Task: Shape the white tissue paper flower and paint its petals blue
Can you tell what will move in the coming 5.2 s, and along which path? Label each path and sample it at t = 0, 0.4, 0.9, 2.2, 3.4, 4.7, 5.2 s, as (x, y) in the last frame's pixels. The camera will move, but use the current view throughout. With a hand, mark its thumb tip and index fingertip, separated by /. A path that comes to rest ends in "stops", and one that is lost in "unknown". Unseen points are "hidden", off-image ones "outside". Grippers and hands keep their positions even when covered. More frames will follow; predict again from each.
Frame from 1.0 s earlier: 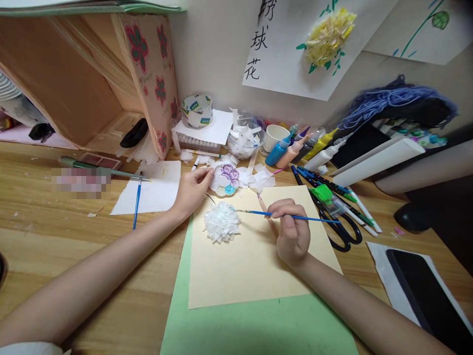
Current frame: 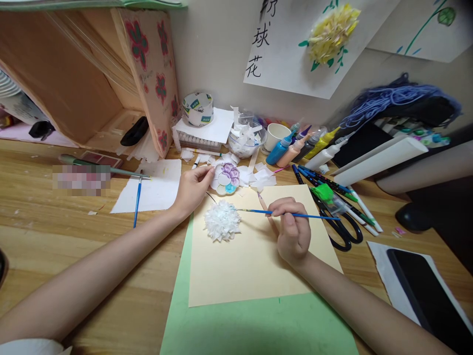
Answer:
thin blue paintbrush: (286, 214) (285, 214) (285, 213) (282, 212) (280, 208) (284, 223) (282, 224)
right hand: (285, 213)/(272, 218) (285, 213)/(272, 217) (284, 213)/(272, 216) (283, 211)/(270, 214) (280, 210)/(265, 209) (280, 223)/(264, 224) (277, 224)/(262, 224)

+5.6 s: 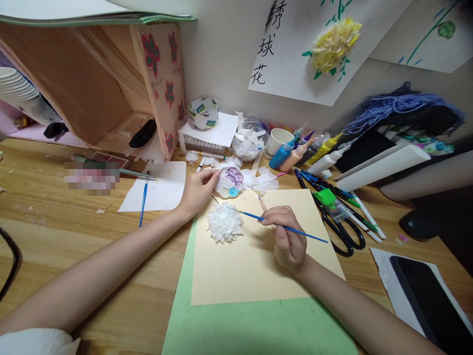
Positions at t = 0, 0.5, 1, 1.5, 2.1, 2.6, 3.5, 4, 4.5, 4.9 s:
thin blue paintbrush: (281, 226) (280, 221) (273, 207) (277, 209) (281, 230) (277, 227) (279, 227) (277, 227) (279, 229) (282, 229)
right hand: (275, 226)/(261, 225) (280, 222)/(264, 221) (273, 210)/(259, 206) (276, 211)/(261, 207) (274, 230)/(260, 227) (271, 229)/(258, 227) (275, 228)/(260, 226) (272, 229)/(258, 227) (273, 230)/(259, 227) (277, 229)/(263, 226)

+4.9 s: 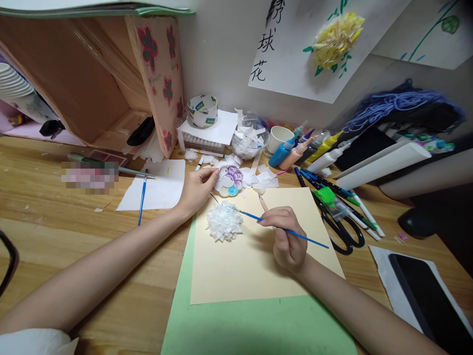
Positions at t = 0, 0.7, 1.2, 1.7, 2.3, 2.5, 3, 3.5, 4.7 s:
thin blue paintbrush: (282, 228) (270, 209) (291, 224) (295, 229) (291, 226) (291, 228) (294, 229) (295, 229) (290, 230)
right hand: (277, 228)/(262, 225) (269, 212)/(257, 207) (291, 224)/(274, 222) (291, 227)/(274, 229) (288, 226)/(272, 228) stops

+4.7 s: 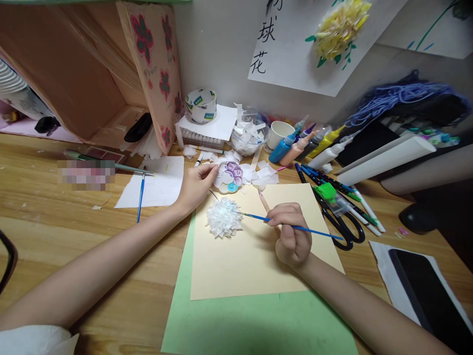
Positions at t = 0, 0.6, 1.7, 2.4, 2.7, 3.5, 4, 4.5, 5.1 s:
thin blue paintbrush: (290, 226) (274, 205) (276, 205) (292, 227) (288, 225) (290, 224) (297, 228) (292, 224) (293, 225)
right hand: (286, 224)/(270, 225) (272, 207)/(259, 202) (273, 207)/(260, 202) (283, 226)/(269, 225) (280, 224)/(267, 224) (286, 223)/(271, 222) stops

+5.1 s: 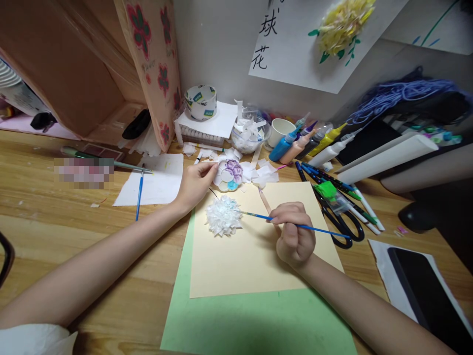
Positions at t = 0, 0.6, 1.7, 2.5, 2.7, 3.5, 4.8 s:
thin blue paintbrush: (293, 224) (295, 224) (273, 203) (290, 198) (289, 198) (283, 196) (273, 189)
right hand: (288, 222)/(273, 224) (288, 223)/(273, 223) (271, 206)/(259, 201) (291, 196)/(281, 198) (288, 196)/(279, 198) (288, 193)/(278, 195) (281, 180)/(273, 188)

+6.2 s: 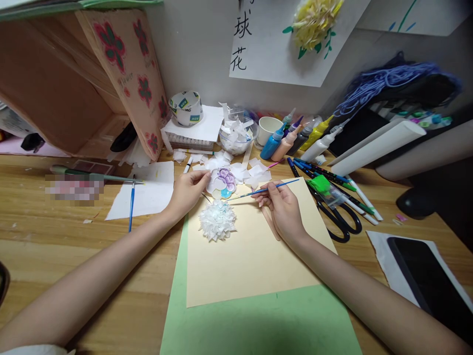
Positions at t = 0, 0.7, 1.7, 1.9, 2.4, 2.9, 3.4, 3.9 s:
right hand: (268, 181)/(263, 189) (272, 180)/(265, 188) (272, 181)/(265, 189) (270, 181)/(264, 189) (269, 181)/(262, 187) (273, 181)/(266, 187) (282, 180)/(276, 188) (275, 184)/(272, 191)

